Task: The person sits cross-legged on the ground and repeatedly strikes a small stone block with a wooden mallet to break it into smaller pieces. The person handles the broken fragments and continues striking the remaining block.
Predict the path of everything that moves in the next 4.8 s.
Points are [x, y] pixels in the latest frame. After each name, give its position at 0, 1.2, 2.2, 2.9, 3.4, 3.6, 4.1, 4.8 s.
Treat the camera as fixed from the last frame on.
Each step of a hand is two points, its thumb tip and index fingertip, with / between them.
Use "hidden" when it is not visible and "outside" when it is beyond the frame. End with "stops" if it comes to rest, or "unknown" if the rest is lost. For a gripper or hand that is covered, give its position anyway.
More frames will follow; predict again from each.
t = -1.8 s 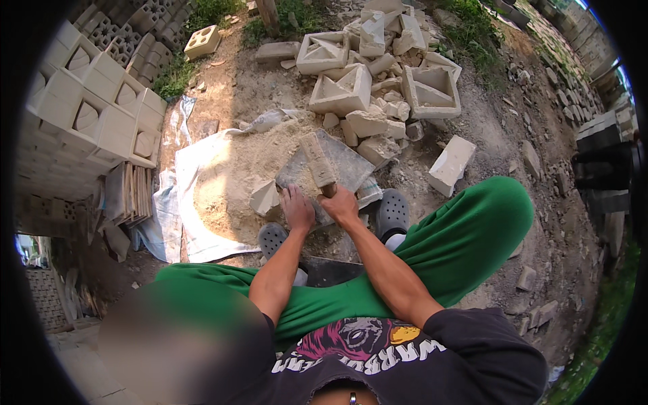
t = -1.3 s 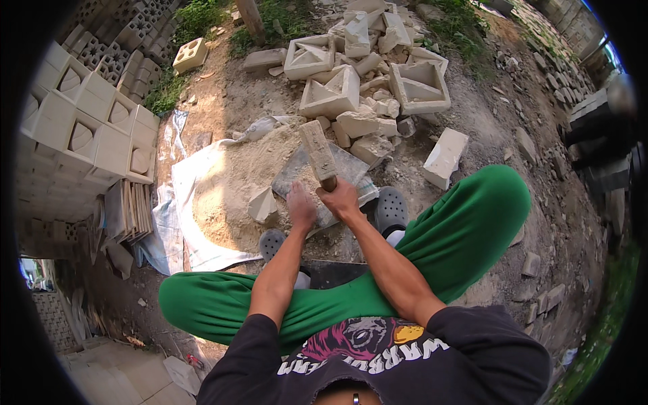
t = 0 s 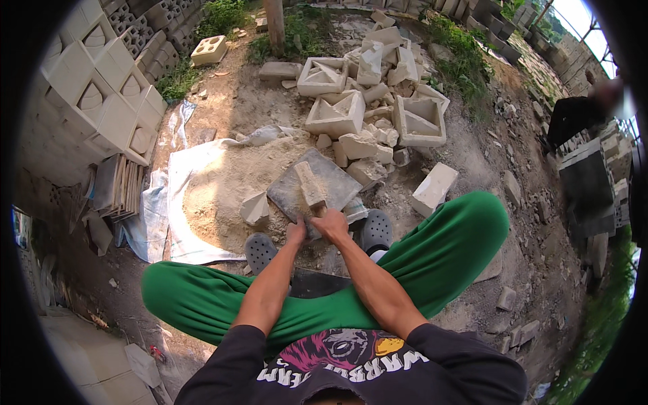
wooden mallet: [311, 187] [355, 151] [356, 156] [335, 193] [331, 194] [331, 194] [330, 191] [302, 183]
grey square slab: [315, 190] [296, 152] [301, 172] [309, 189] stops
angular cream stone chunk: [255, 208] [255, 208] [255, 208] [252, 209] [261, 206] [260, 205] [290, 191] [293, 191]
left hand: [299, 211]/[300, 225] [271, 173]/[278, 169] [302, 179]/[312, 178] [269, 208]/[260, 206] [260, 207]/[245, 210] [260, 203]/[247, 206] [289, 199]/[283, 207] [284, 197]/[284, 198]
right hand: [311, 220]/[324, 217] [340, 176]/[342, 180] [341, 187]/[344, 188] [328, 218]/[332, 223] [321, 221]/[327, 225] [321, 221]/[327, 226] [320, 217]/[327, 223] [308, 212]/[314, 211]

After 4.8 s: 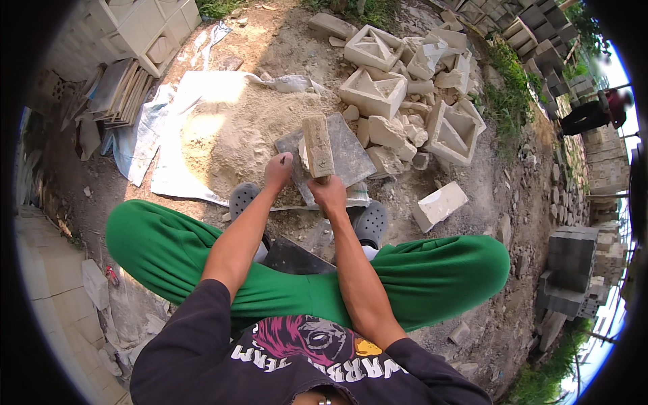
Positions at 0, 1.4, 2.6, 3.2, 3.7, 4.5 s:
wooden mallet: [318, 150] [351, 154] [343, 154] [361, 168] [349, 163] [349, 159]
angular cream stone chunk: [304, 153] [319, 153] [315, 153] [311, 151] [253, 151] [256, 151]
left hand: [292, 156]/[291, 157] [304, 151]/[302, 148] [295, 153]/[292, 153] [306, 148]/[297, 141] [248, 148]/[235, 147] [313, 175]/[308, 165]
right hand: [313, 182]/[319, 182] [331, 182]/[333, 186] [326, 182]/[328, 188] [340, 191]/[340, 197] [327, 185]/[327, 190] [325, 178]/[325, 183]

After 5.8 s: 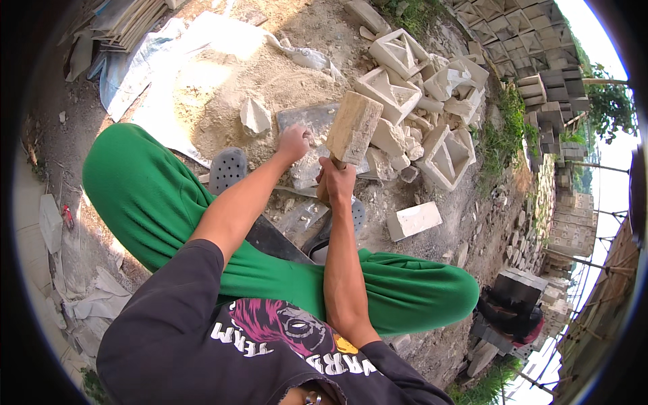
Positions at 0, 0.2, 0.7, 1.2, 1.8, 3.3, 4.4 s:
wooden mallet: [351, 133] [329, 141] [354, 134] [342, 142] [340, 150] [349, 121] [347, 155]
left hand: [306, 139]/[307, 135] [304, 134]/[303, 131] [302, 138]/[305, 131] [299, 139]/[304, 133] [299, 135]/[302, 127] [304, 167]/[299, 163] [304, 153]/[298, 155]
right hand: [320, 161]/[322, 166] [312, 169]/[314, 173] [322, 161]/[323, 166] [318, 167]/[318, 174] [318, 173]/[316, 179] [322, 153]/[323, 159] [323, 177]/[323, 184]

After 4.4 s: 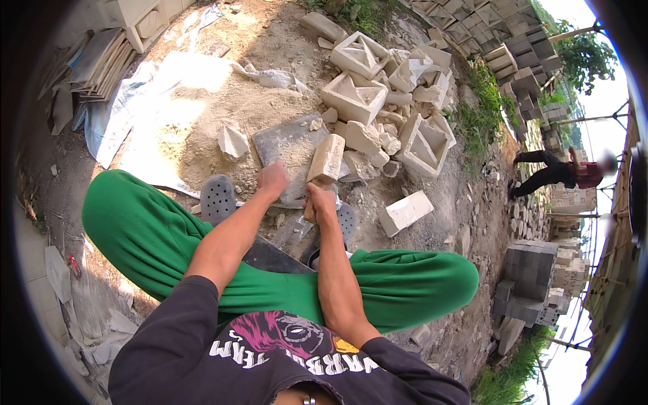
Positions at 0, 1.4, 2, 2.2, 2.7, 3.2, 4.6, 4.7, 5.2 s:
wooden mallet: [325, 163] [314, 163] [301, 155] [315, 145] [316, 156] [330, 163] [316, 160] [319, 160] [300, 148]
small stone fragment: [316, 125] [316, 125] [316, 125] [316, 125] [316, 125] [316, 125] [314, 117] [310, 121] [273, 160]
left hand: [286, 169]/[281, 171] [281, 158]/[281, 152] [279, 163]/[279, 156] [278, 164]/[279, 157] [280, 163]/[280, 158] [289, 159]/[285, 156] [307, 132]/[310, 120] [303, 131]/[305, 118] [272, 165]/[270, 152]
right hand: [307, 188]/[308, 194] [301, 192]/[304, 198] [290, 187]/[295, 190] [296, 178]/[299, 181] [298, 186]/[301, 191] [307, 186]/[307, 194] [292, 180]/[294, 189] [297, 182]/[297, 190] [282, 176]/[285, 185]

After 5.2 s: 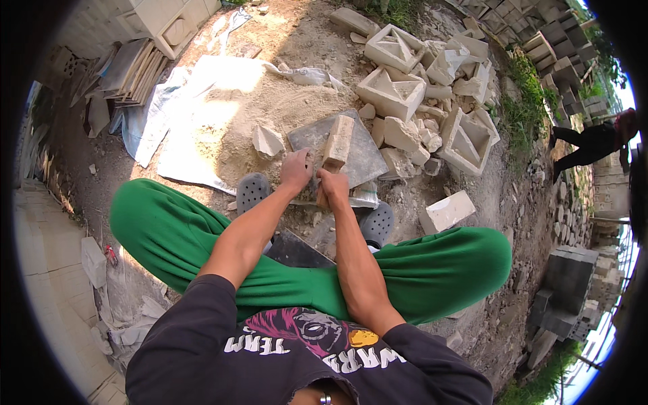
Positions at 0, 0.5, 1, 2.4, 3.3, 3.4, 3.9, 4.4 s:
wooden mallet: [337, 146] [359, 156] [337, 167] [340, 156] [350, 143] [340, 152] [343, 149] [345, 142]
right hand: [320, 174]/[322, 183] [339, 184]/[342, 187] [332, 202]/[337, 203] [331, 187]/[335, 193] [331, 175]/[335, 182] [327, 184]/[331, 190] [329, 182]/[334, 188] [326, 172]/[333, 176]

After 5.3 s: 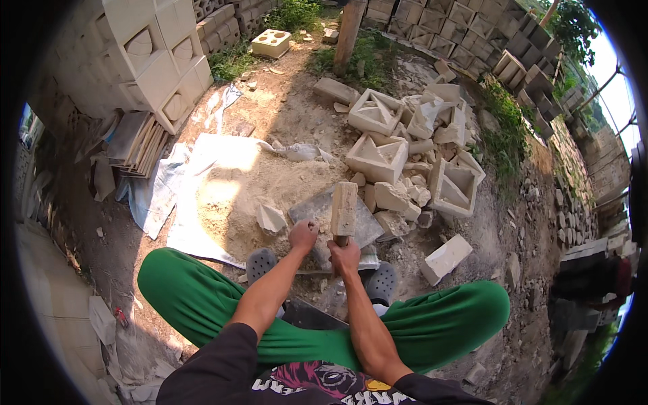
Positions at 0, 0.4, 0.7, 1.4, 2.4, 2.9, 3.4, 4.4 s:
wooden mallet: [344, 212] [336, 216] [340, 210] [334, 219] [344, 218] [334, 217] [339, 210] [351, 198]

